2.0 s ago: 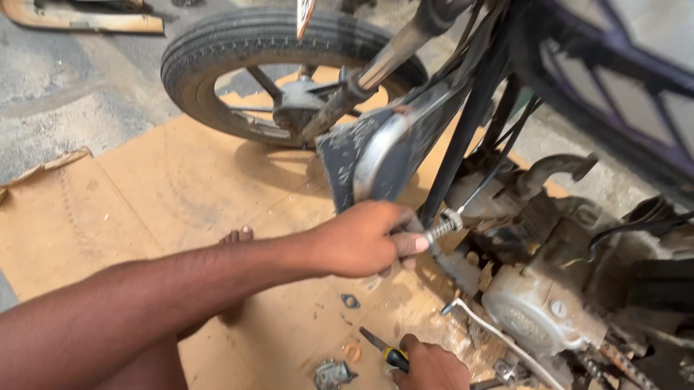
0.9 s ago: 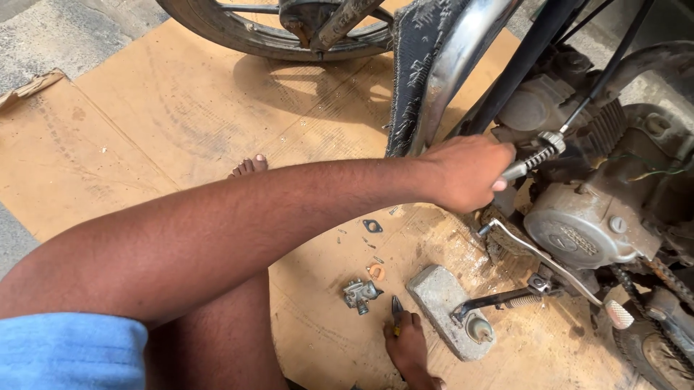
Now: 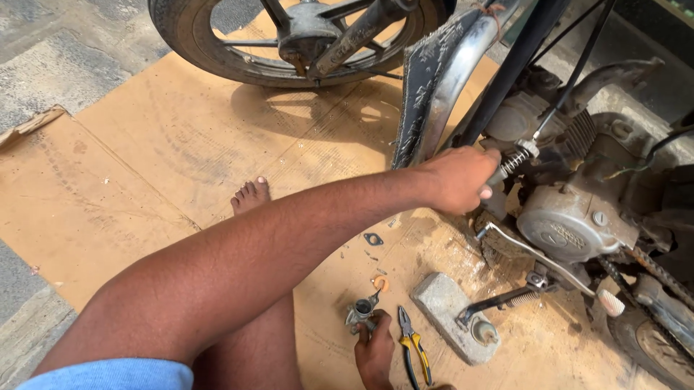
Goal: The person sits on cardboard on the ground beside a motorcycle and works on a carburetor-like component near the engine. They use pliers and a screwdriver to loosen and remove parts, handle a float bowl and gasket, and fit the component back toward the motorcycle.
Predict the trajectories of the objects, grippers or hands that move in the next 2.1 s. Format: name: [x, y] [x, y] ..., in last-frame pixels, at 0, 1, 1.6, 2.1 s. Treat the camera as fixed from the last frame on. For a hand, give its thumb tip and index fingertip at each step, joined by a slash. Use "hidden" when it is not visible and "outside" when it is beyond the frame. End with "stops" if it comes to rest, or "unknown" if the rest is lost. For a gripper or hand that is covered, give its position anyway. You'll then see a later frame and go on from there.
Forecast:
metal carburetor body: [363, 314] [408, 286] [470, 265] [477, 267]
throttle slide with spring on cable: [511, 164] [507, 167] [507, 178] [503, 145]
left hand: [486, 194]/[482, 170] [497, 196]/[500, 148] [490, 212]/[490, 177] [468, 206]/[467, 167]
right hand: [360, 325]/[374, 312] [404, 300]/[425, 287] [486, 280]/[464, 274] [490, 282]/[468, 279]

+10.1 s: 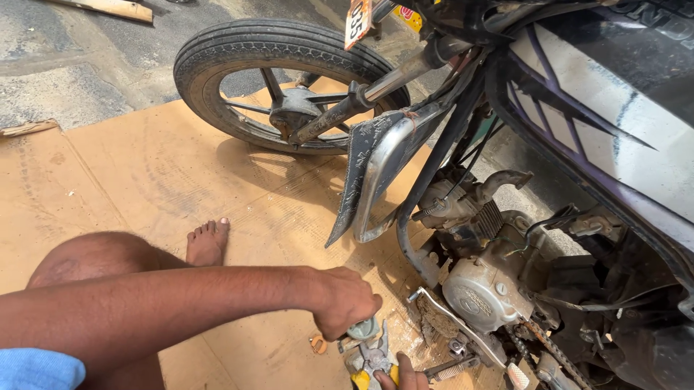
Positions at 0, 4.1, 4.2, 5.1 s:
yellow and black pliers: [374, 366] hidden hidden [368, 341]
metal carburetor body: [362, 327] [334, 340] [331, 340] [326, 334]
left hand: [332, 328]/[359, 305] [305, 339]/[336, 311] [305, 346]/[331, 314] [319, 361]/[318, 331]

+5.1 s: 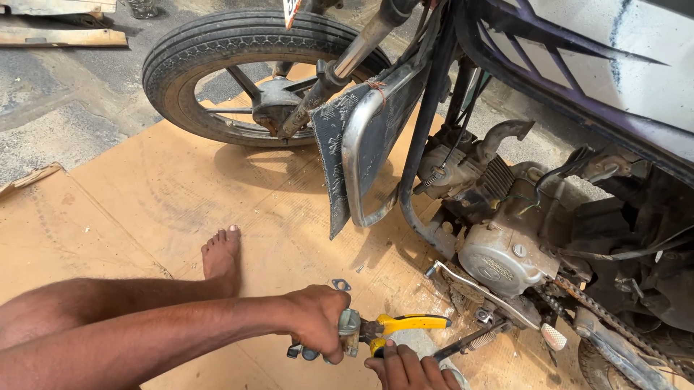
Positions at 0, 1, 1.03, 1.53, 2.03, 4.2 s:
yellow and black pliers: [388, 327] [387, 325] [387, 325] [392, 326] [367, 344] hidden
metal carburetor body: [338, 330] [353, 318] [354, 317] [362, 315] [345, 320] [304, 280]
left hand: [332, 360]/[331, 327] [337, 339]/[344, 299] [336, 339]/[343, 300] [347, 330]/[359, 293] [328, 321]/[351, 296] [276, 298]/[298, 254]
right hand: [372, 368]/[392, 344] [368, 365]/[381, 348] [367, 365]/[380, 347] [368, 360]/[383, 339] [341, 367]/[346, 344] unknown

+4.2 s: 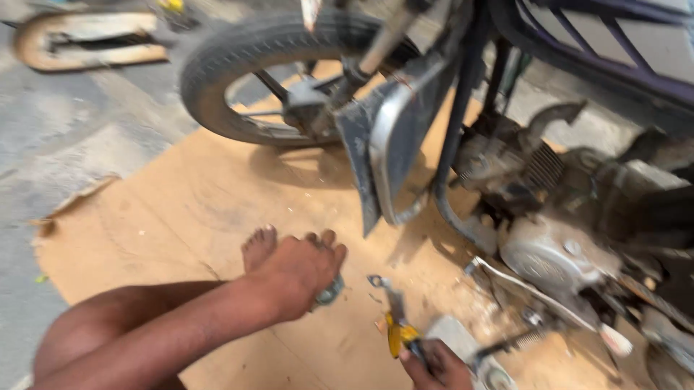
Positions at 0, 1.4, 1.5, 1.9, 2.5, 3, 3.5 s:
metal carburetor body: [329, 288] [318, 307] [323, 304] [347, 282] [412, 220] [424, 231] [428, 257]
orange carburetor float: [382, 323] [382, 354] [386, 360] [377, 347] [477, 261] [525, 254] [441, 295]
left hand: [301, 306]/[322, 263] [291, 308]/[311, 268] [298, 305]/[317, 267] [327, 304]/[335, 257] [414, 255]/[405, 197] [455, 282]/[428, 213] [449, 320]/[431, 248]

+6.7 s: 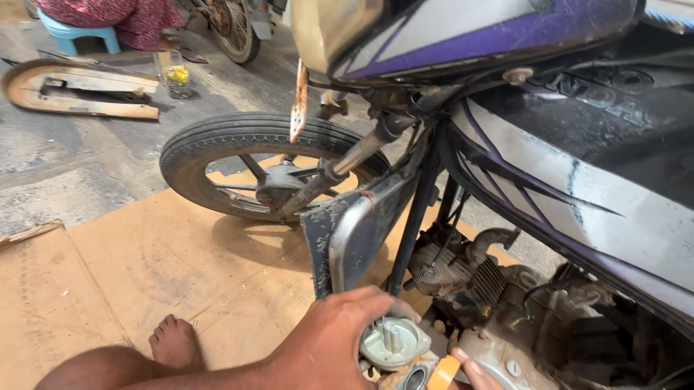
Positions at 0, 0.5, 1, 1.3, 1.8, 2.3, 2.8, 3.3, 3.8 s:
metal carburetor body: [395, 351] [397, 360] [398, 384] [395, 332] [389, 333] [386, 338] [385, 342] [386, 336] [383, 336]
orange carburetor float: [444, 374] [435, 378] [424, 384] [446, 378] [429, 374] [413, 375] [398, 378] [395, 366] [414, 366]
left hand: outside/[407, 318] outside/[403, 328] [386, 377]/[418, 307] [412, 356]/[390, 290] [399, 301]/[386, 308] [378, 294]/[395, 330] [365, 299]/[392, 324] [378, 307]/[393, 341] [372, 303]/[392, 335]

